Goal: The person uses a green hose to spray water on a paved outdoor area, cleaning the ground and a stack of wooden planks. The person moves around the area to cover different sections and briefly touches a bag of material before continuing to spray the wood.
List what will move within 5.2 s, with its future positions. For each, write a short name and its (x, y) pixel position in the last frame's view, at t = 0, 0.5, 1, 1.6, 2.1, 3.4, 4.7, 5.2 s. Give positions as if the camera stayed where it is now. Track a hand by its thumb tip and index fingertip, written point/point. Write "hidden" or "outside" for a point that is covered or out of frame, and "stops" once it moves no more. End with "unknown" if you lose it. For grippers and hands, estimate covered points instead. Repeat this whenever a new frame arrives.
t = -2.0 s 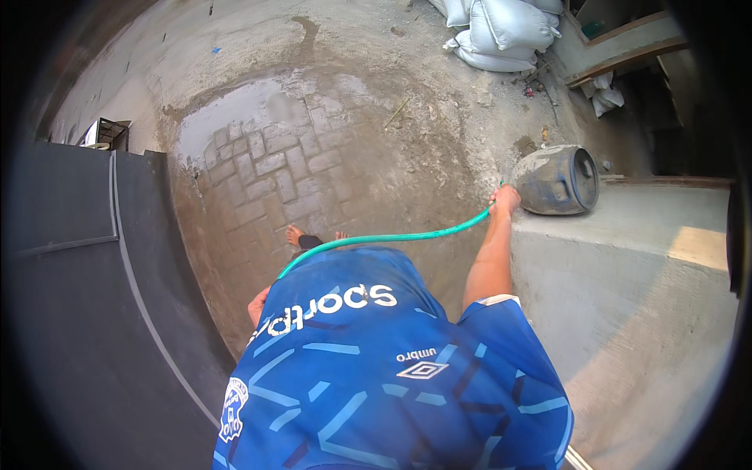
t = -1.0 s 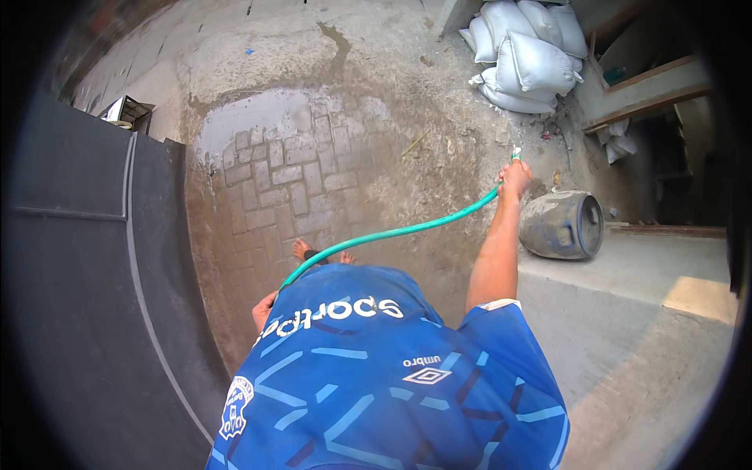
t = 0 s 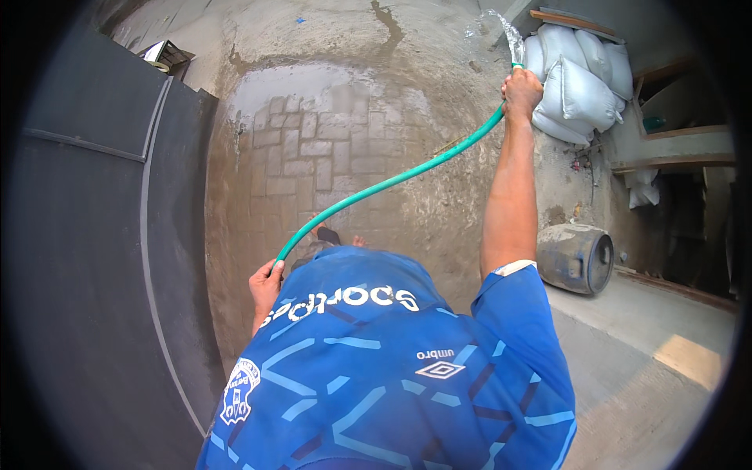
green garden hose: (397, 179) (361, 200) (294, 204) (320, 188) (378, 239) (390, 274) (321, 305) (323, 298)
left hand: (281, 262)/(282, 261) (282, 263)/(282, 261) (279, 252)/(277, 250) (272, 257)/(271, 259) (264, 265)/(262, 263) (279, 275)/(281, 274) (227, 304)/(228, 300) (226, 302)/(227, 299)
right hand: (516, 69)/(512, 74) (483, 75)/(479, 83) (330, 98)/(331, 104) (417, 116)/(416, 119) (513, 213)/(510, 214) (519, 290)/(517, 288) (441, 309)/(436, 309) (452, 274)/(448, 276)

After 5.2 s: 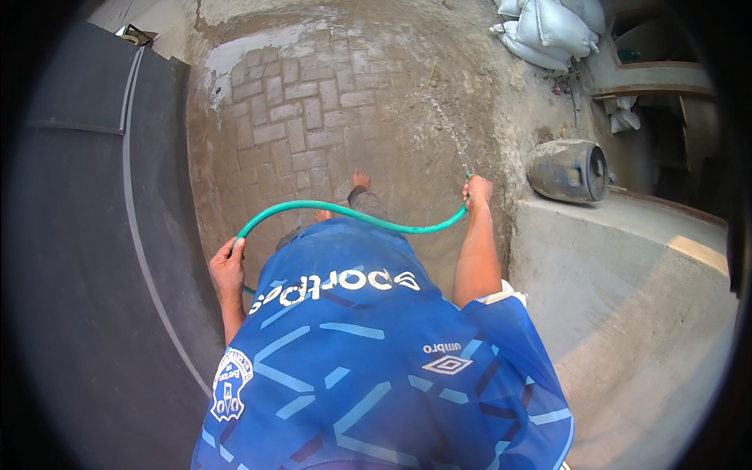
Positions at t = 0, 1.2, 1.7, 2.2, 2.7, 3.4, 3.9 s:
green garden hose: (350, 213) (362, 197) (366, 204) (385, 204) (392, 204) (404, 176) (402, 179)
left hand: (241, 240)/(240, 238) (245, 229)/(244, 227) (250, 226)/(251, 224) (266, 223)/(266, 219) stops
right hand: (471, 177)/(468, 180) (492, 177)/(488, 177) (498, 195)/(494, 194) (523, 207)/(519, 209) (525, 195)/(521, 198) (555, 142)/(549, 144) (557, 146)/(551, 148)

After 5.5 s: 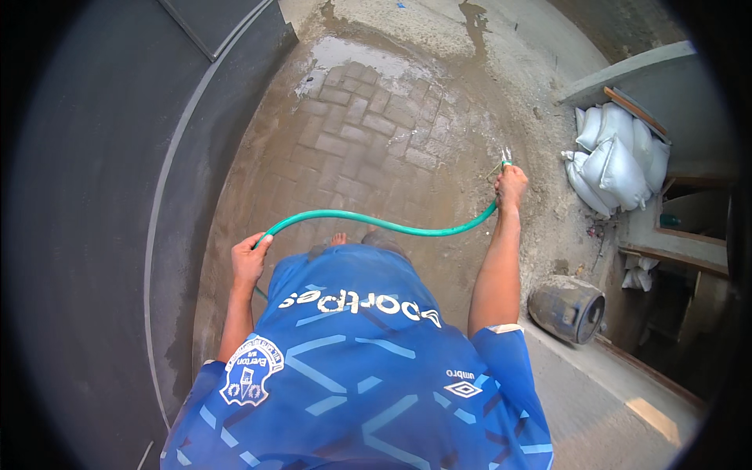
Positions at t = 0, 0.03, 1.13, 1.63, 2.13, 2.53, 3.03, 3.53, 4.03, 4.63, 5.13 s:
green garden hose: (382, 223) (382, 217) (377, 94) (358, 86) (320, 105) (311, 134) (302, 121) (347, 80) (399, 126) (351, 136) (330, 144)
left hand: (270, 236)/(269, 235) (269, 236)/(268, 235) (267, 155)/(264, 158) (289, 160)/(285, 167) (307, 154)/(303, 163) (307, 149)/(303, 155) (286, 181)/(282, 187) (294, 178)/(287, 184) (306, 184)/(305, 185) (292, 226)/(286, 231) (333, 224)/(332, 229)
right hand: (502, 166)/(499, 171) (505, 160)/(502, 165) (505, 48)/(501, 50) (437, 8)/(436, 11) outside (343, 3)/(346, 5) outside (424, 3)/(421, 4) (505, 99)/(503, 99) (364, 54)/(368, 57) (316, 25)/(319, 27)

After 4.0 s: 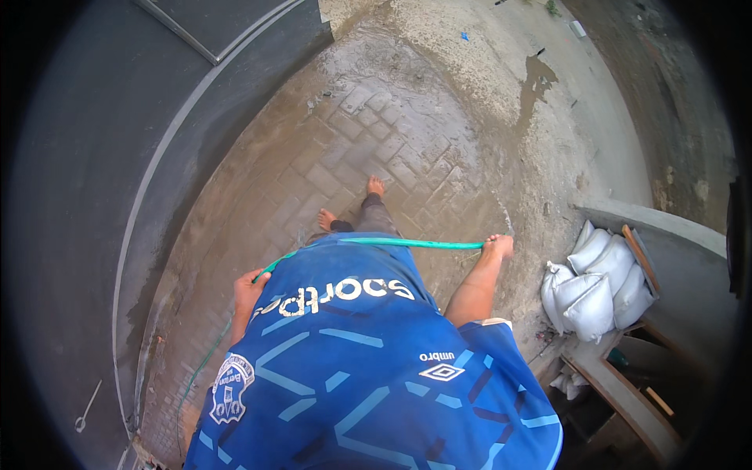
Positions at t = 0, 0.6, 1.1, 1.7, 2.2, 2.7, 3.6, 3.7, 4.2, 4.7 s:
green garden hose: (376, 241) (322, 243) (299, 244) (225, 255) (189, 287) (175, 323) (185, 401) (186, 403) (197, 416) (220, 449)
left hand: (267, 275)/(267, 271) (249, 305)/(244, 303) (283, 317)/(282, 317) (255, 320)/(257, 323) (255, 332)/(261, 332) (230, 363)/(236, 360) (221, 378)/(226, 373) (220, 381)/(224, 376) (225, 397)/(227, 392) (213, 401)/(217, 396)
right hand: (506, 234)/(503, 233) (375, 135)/(378, 141) (333, 74)/(335, 80) (146, 195)/(154, 188) (109, 260)/(114, 256) (105, 282)/(107, 281) (189, 442)/(187, 439) (187, 441)/(185, 438) (207, 449)/(205, 447) outside

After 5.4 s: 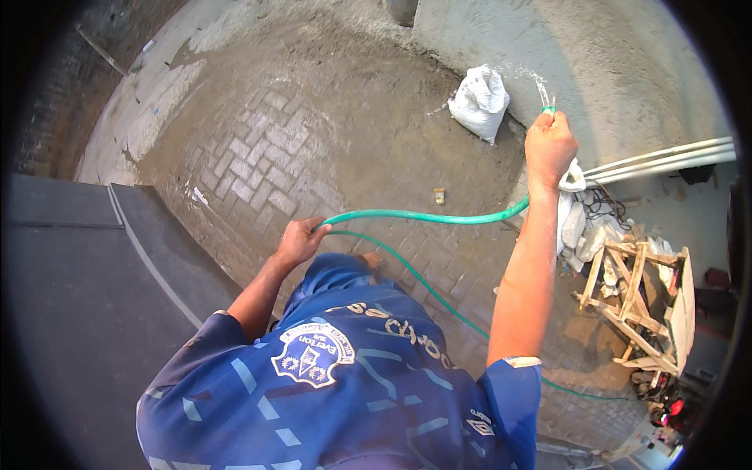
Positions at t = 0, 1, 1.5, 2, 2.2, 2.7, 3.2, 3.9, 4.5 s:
green garden hose: (432, 217) (410, 299) (416, 288) (407, 302) (433, 326) (473, 361) (507, 361) (578, 337) (597, 374)
left hand: (328, 228)/(324, 222) (326, 226)/(324, 221) (355, 207)/(355, 201) (377, 222)/(376, 218) (423, 231)/(423, 224) (509, 285)/(510, 277) (522, 285)/(521, 279) (577, 269)/(574, 263) (605, 322)/(603, 318)
right hand: (549, 115)/(546, 125) (497, 270)/(493, 275) (514, 282)/(509, 286) (476, 366)/(472, 364) (463, 409)/(461, 406) (486, 415)/(482, 414) (541, 387)/(534, 387) (603, 368)/(597, 368) (610, 401)/(605, 401)

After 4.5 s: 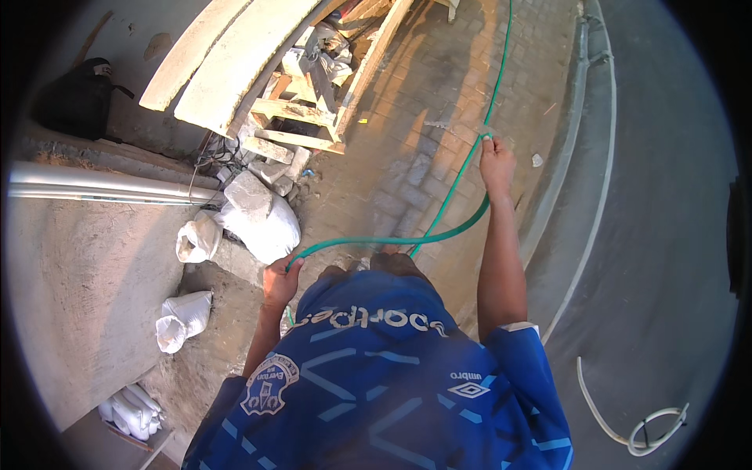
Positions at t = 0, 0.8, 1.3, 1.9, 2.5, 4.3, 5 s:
green garden hose: (399, 241) (462, 106) (470, 71) (476, 60) (478, 39) (485, 47) (480, 44)
left hand: (300, 259)/(298, 258) (385, 123)/(380, 127) (405, 77)/(399, 82) (433, 73)/(428, 78) (421, 45)/(415, 48) (464, 71)/(459, 74) (426, 45)/(420, 47)
right hand: (488, 137)/(488, 144) (497, 38)/(500, 46) (490, 21)/(492, 27) (451, 9)/(451, 13) (469, 2)/(469, 8) (454, 9)/(455, 13) (455, 8)/(454, 10)

